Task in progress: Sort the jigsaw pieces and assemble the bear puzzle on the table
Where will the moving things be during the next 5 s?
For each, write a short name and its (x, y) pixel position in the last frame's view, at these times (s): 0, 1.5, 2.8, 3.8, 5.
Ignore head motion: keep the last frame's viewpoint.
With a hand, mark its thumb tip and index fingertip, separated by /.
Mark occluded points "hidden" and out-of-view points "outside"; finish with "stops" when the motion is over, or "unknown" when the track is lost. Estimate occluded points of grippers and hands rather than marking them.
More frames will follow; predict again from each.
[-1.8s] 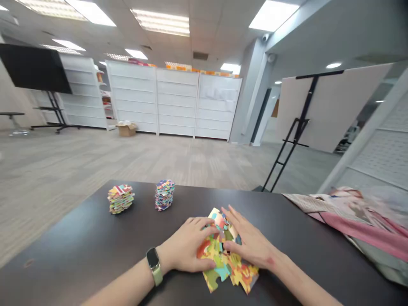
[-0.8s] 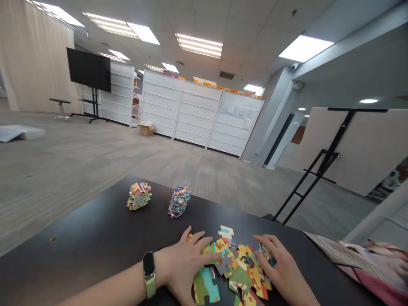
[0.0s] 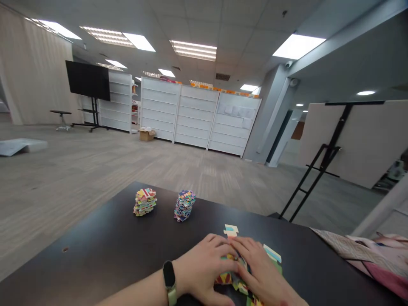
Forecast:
yellow and green jigsaw pieces: (237, 275) (257, 284) (255, 277) (268, 304) (272, 299)
left hand: outside/(243, 274) (262, 294)/(263, 262) (250, 289)/(251, 253) outside/(252, 263) outside/(258, 279)
right hand: (237, 262)/(229, 241) (246, 227)/(241, 230) outside/(271, 266) outside/(244, 296) (322, 293)/(324, 296)

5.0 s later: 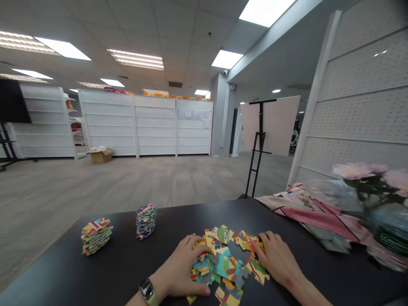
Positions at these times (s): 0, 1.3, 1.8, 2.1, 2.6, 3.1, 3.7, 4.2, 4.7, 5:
yellow and green jigsaw pieces: (224, 262) (223, 262) (228, 267) (223, 267) (232, 268) (227, 269) (216, 258) (233, 299) (210, 275) (217, 250)
left hand: (210, 303)/(211, 253) (187, 250)/(192, 228) outside/(188, 278) (192, 299)/(210, 264) (233, 302)/(233, 257) (234, 301)/(234, 262) (212, 284)/(223, 250) outside/(243, 301) (206, 303)/(218, 275) (222, 288)/(225, 249)
right hand: (255, 240)/(258, 241) (244, 229)/(247, 232) (259, 231)/(266, 239) (251, 252)/(258, 253) (247, 263)/(245, 261) (242, 280)/(239, 270) (237, 241)/(236, 240) (249, 263)/(244, 258) (264, 294)/(243, 258) (230, 238)/(223, 224)

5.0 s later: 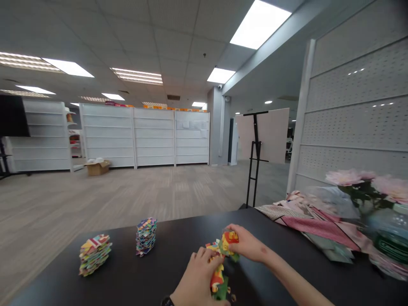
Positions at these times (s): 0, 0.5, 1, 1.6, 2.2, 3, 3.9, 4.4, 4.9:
yellow and green jigsaw pieces: (220, 265) (219, 254) (218, 250) (217, 266) (224, 288) (223, 293) (229, 303) (275, 280) (229, 301)
green jigsaw piece: hidden hidden hidden hidden hidden hidden hidden (226, 304) (219, 271)
left hand: outside/(227, 263) (218, 289)/(220, 264) (220, 284)/(222, 270) (224, 294)/(229, 283) outside/(238, 269) outside/(212, 254) outside/(219, 264) outside/(226, 270) (214, 298)/(229, 277)
right hand: (232, 251)/(225, 237) (228, 256)/(224, 233) (226, 241)/(218, 230) (214, 259)/(209, 237) (216, 231)/(217, 220) (220, 296)/(220, 261) outside/(216, 270) (261, 279)/(267, 259) unknown

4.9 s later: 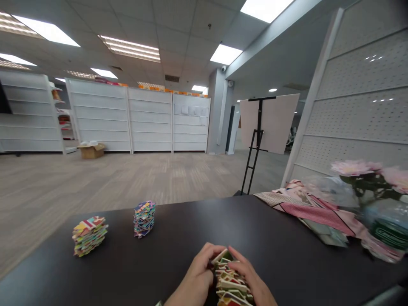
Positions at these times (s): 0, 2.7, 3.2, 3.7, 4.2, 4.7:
yellow and green jigsaw pieces: (231, 282) (257, 213) stops
blue and purple jigsaw pieces: (145, 218) (147, 216) (198, 221) (198, 229) (198, 235) (196, 239)
left hand: (217, 281)/(232, 261) (143, 199)/(142, 201) (198, 222)/(192, 210) (207, 252)/(189, 211) (188, 244)/(189, 217) (185, 256)/(190, 231)

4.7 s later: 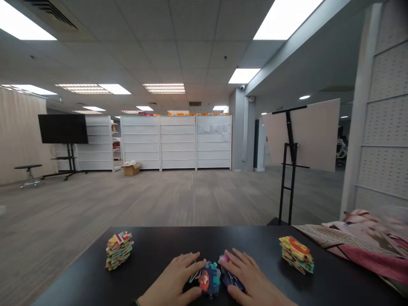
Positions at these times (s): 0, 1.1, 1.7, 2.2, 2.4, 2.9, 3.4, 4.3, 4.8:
blue and purple jigsaw pieces: (215, 276) (211, 264) (210, 270) (213, 282) (211, 280) (215, 274) (203, 281) (196, 278) (204, 271)
orange and teal jigsaw piece: hidden hidden hidden hidden hidden hidden hidden (212, 279) outside
dark blue and orange jigsaw piece: hidden hidden (230, 297) (234, 296) (239, 291) (238, 298) (233, 289) (229, 297) (234, 294)
left hand: (201, 297)/(207, 263) outside/(217, 301) (185, 286)/(191, 256) outside/(207, 277) (191, 290)/(193, 280) (213, 296)/(221, 288) (201, 276)/(204, 260) (215, 275)/(209, 271) outside
right hand: (231, 291)/(222, 260) outside/(212, 280) (232, 304)/(222, 304) outside/(222, 270) (248, 297)/(229, 282) (247, 303)/outside (241, 293)/(227, 281) outside/(227, 284) (244, 299)/(234, 286)

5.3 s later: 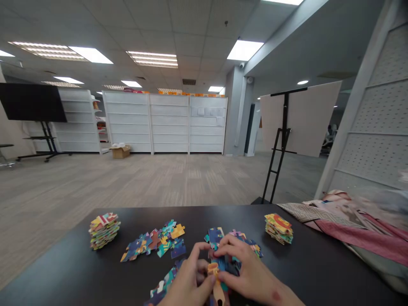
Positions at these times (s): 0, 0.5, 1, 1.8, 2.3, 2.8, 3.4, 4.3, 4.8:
blue and purple jigsaw pieces: (188, 255) (188, 255) (188, 255) (188, 255) (190, 256) (185, 259) (184, 262) (177, 258) (171, 261)
orange and teal jigsaw piece: (219, 293) (216, 289) (217, 288) (211, 288) stops
dark red jigsaw piece: (154, 240) (154, 240) (154, 240) (154, 240) hidden hidden hidden (151, 232) (147, 229)
left hand: (221, 277)/(212, 252) (220, 272)/(213, 247) (221, 286)/(216, 246) (189, 246)/(197, 234) (168, 251)/(174, 243) (176, 241)/(183, 228) (174, 227)/(177, 224) (149, 239)/(156, 225) (146, 224)/(145, 226)
right hand: (222, 276)/(213, 260) (222, 269)/(211, 242) (216, 267)/(212, 246) (225, 285)/(209, 260) (223, 295)/(214, 284) (215, 298)/(197, 294) (219, 289)/(202, 279) (188, 251)/(187, 247) (201, 228)/(196, 226)

